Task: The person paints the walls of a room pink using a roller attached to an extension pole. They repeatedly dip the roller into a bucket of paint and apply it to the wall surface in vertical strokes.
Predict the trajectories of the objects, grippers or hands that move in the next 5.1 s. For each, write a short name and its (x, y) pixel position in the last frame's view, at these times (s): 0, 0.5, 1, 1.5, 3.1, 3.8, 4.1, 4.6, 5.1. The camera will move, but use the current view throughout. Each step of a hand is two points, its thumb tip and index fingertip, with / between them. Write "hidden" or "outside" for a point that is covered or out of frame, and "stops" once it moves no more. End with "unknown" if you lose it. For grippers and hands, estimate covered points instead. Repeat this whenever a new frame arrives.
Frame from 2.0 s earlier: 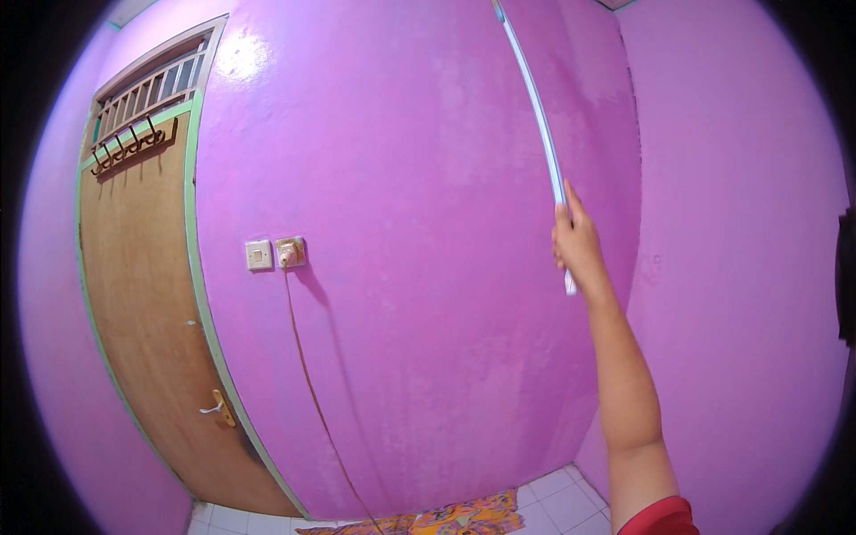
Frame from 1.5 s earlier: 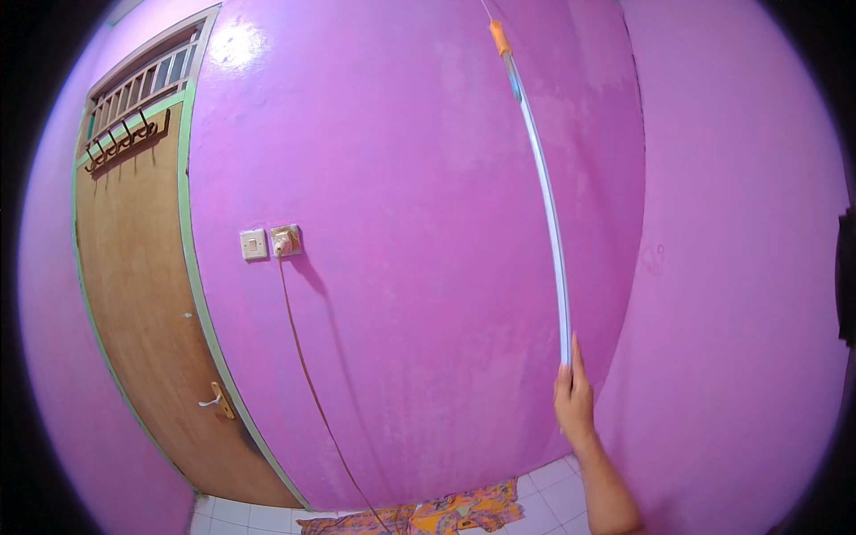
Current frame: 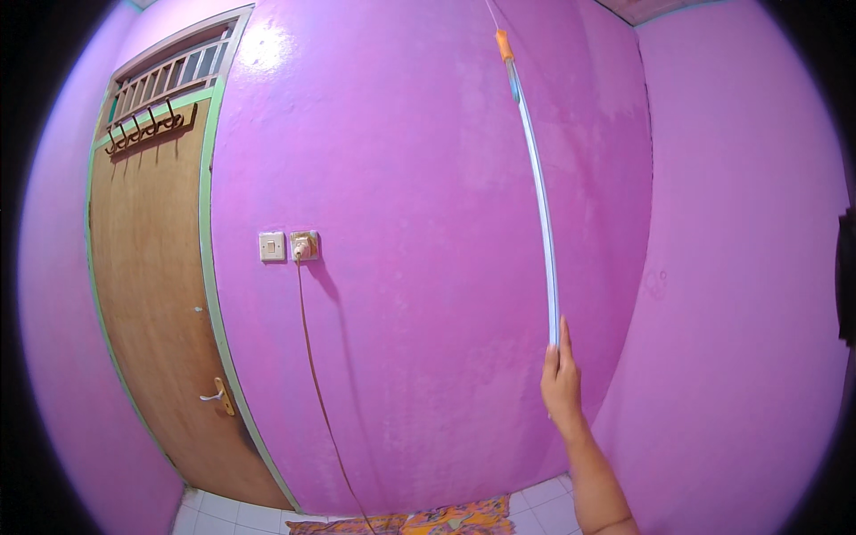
paint roller on extension pole: (538, 171) (527, 83) (521, 201) (520, 224) (492, 85) (484, 244) (478, 155) (467, 158) (468, 299)
right hand: (552, 348)/(564, 320) (551, 199)/(561, 181) (534, 390)/(551, 360) (530, 422)/(546, 394) (511, 205)/(525, 185) (487, 456)/(504, 431) (488, 324)/(506, 295) (477, 328)/(495, 299) (467, 508)/(479, 490)

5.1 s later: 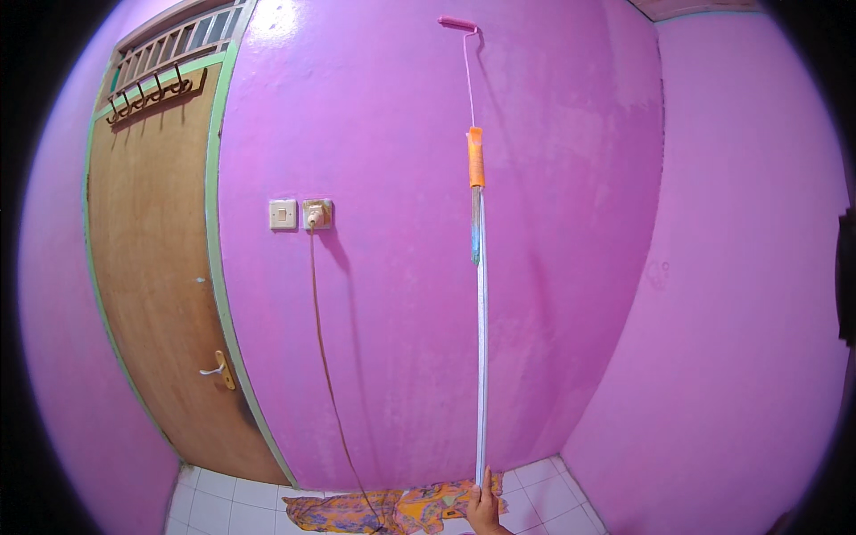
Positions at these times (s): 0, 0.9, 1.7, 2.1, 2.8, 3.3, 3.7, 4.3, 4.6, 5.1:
paint roller on extension pole: (481, 274) (482, 66) (472, 105) (463, 235) (455, 198) (455, 119) (462, 108) (480, 265) (517, 263) (525, 242)
right hand: (474, 484)/(485, 466) (484, 185)/(501, 165) (472, 266)/(490, 240) (458, 452)/(475, 429) (448, 411)/(468, 385) (449, 287)/(469, 259) (461, 265)/(479, 237) (487, 494)/(483, 483) (509, 491)/(505, 488) (514, 453)/(505, 449)

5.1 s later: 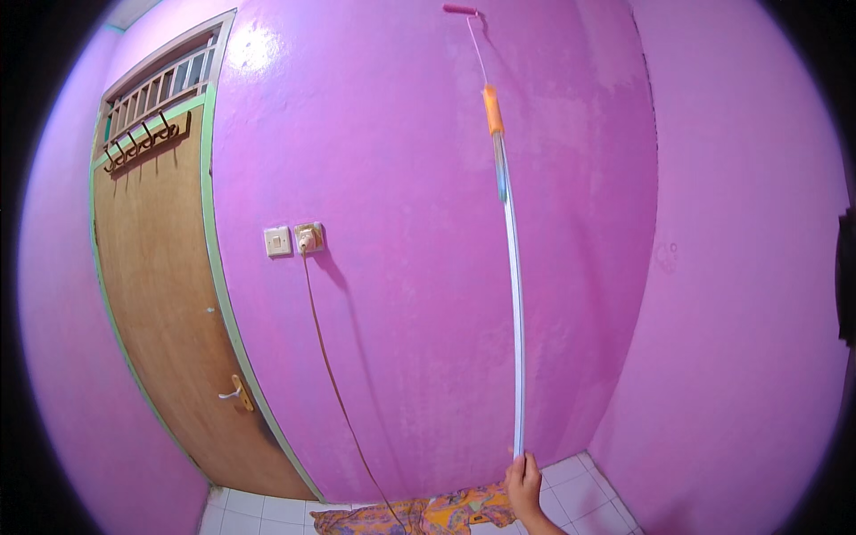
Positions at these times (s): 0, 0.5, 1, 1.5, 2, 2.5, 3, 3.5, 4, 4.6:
paint roller on extension pole: (514, 241) (531, 167) (530, 250) (537, 127) (539, 226) (542, 136) (548, 212) (549, 193) (554, 81) (562, 199)
right hand: (519, 457)/(511, 453) (542, 350)/(533, 345) (532, 456)/(526, 455) (554, 287)/(542, 299) (542, 426)/(535, 430) (558, 297)/(547, 312) (554, 408)/(550, 412) (555, 383)/(548, 390) (575, 179)/(570, 204) (570, 377)/(566, 387)

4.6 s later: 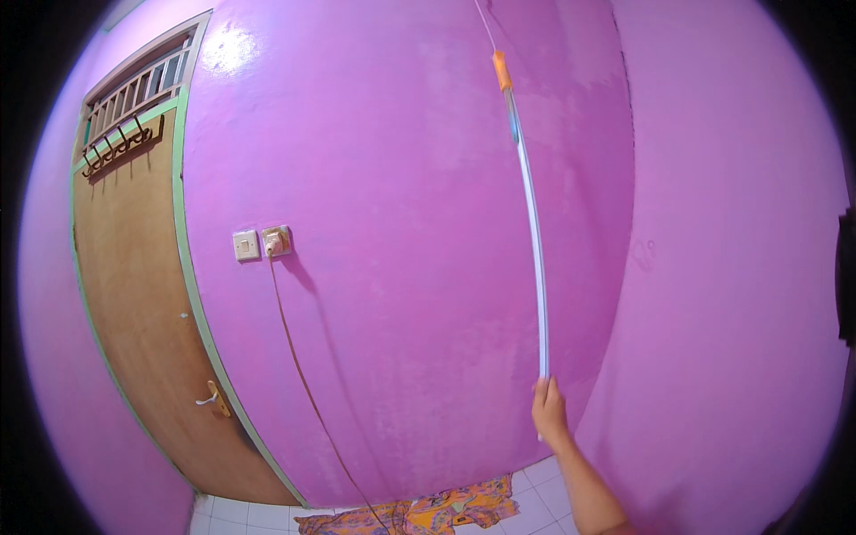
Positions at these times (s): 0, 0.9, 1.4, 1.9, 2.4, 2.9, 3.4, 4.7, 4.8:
paint roller on extension pole: (531, 198) (530, 93) (544, 170) (536, 242) (543, 103) (556, 166) (540, 235) (559, 212) (564, 190)
right hand: (542, 380)/(538, 389) (546, 207)/(541, 231) (559, 338)/(553, 351) (541, 438)/(538, 444) (563, 231)/(557, 250) (571, 328)/(567, 339) (543, 429)/(541, 435) (569, 397)/(564, 403) (576, 364)/(570, 375)

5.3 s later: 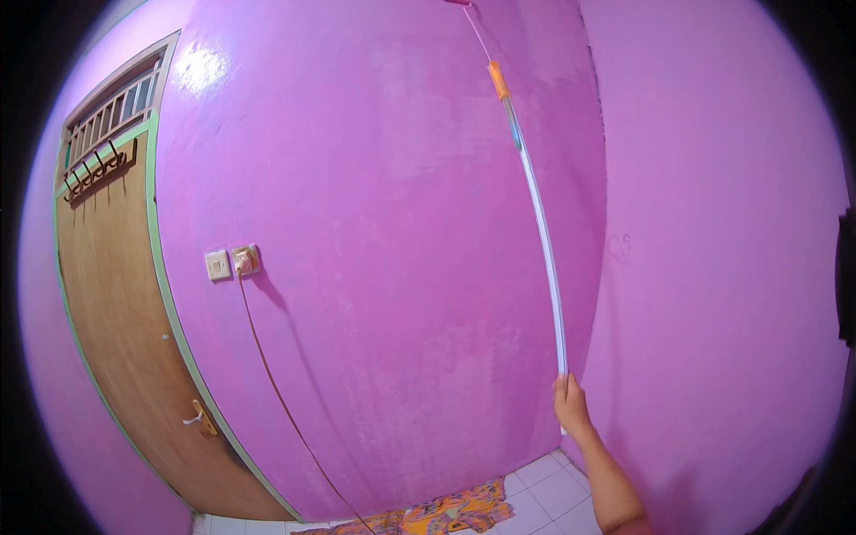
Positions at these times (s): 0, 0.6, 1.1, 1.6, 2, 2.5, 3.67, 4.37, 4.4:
paint roller on extension pole: (536, 198) (528, 127) (511, 93) (512, 278) (514, 274) (505, 238) (487, 306) (480, 254) (478, 257)
right hand: (561, 374)/(559, 385) (559, 272)/(556, 287) (539, 205)/(537, 230) (524, 469)/(527, 470) (531, 466)/(533, 467) (529, 435)/(523, 444) (509, 498)/(511, 500) (510, 452)/(507, 459) (508, 454)/(506, 462)

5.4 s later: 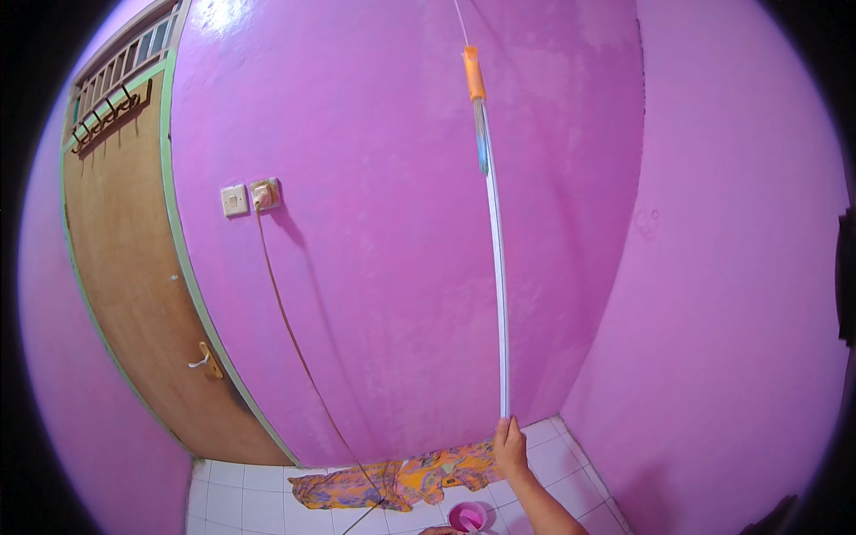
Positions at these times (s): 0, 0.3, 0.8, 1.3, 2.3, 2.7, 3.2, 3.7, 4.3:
paint roller on extension pole: (495, 211) (487, 300) (486, 197) (498, 317) (467, 290) (443, 240) (451, 331) (453, 248) (504, 389)
right hand: (502, 422)/(503, 428) (494, 496)/(496, 495) (491, 416)/(489, 424) (487, 516)/(490, 515) (481, 517)/(484, 518) (466, 485)/(467, 488) outside (452, 512)/(448, 520) outside

